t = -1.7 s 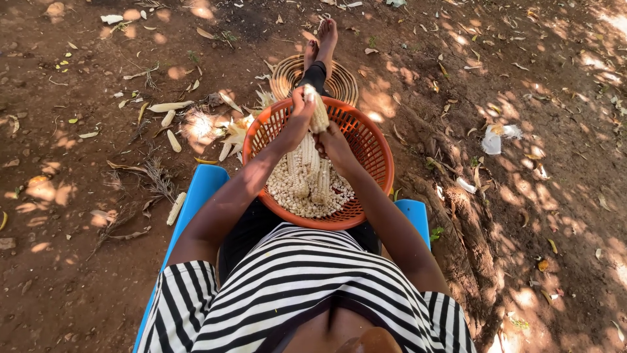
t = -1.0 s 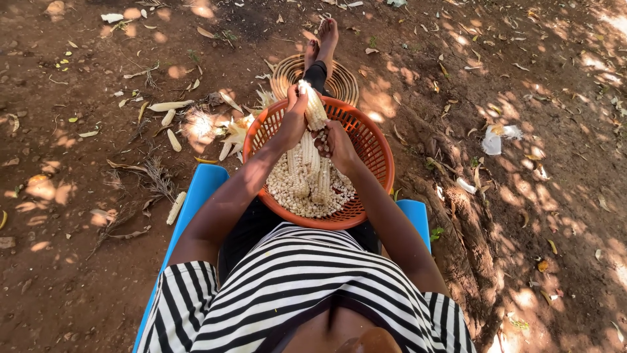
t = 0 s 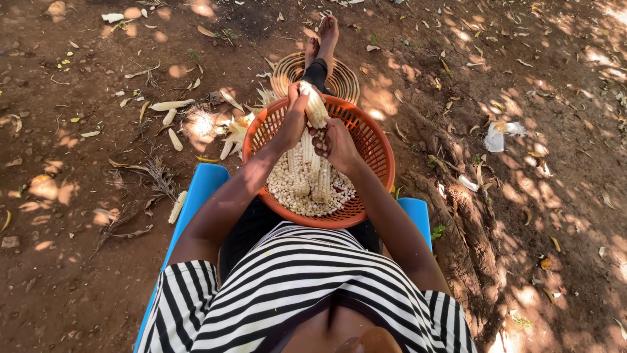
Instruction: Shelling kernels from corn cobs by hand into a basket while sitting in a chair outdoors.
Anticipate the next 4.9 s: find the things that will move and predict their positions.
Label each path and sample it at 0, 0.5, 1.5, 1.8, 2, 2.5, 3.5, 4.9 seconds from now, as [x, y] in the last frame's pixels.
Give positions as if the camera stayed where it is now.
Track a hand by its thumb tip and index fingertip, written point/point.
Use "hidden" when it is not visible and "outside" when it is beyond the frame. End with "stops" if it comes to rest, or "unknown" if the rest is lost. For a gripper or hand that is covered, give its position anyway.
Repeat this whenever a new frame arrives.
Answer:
right hand: [326, 121]/[311, 126] [328, 121]/[313, 124] [321, 122]/[315, 118] [321, 122]/[318, 113] [324, 125]/[319, 116] [324, 119]/[317, 116] [331, 120]/[319, 116] [327, 116]/[312, 118]

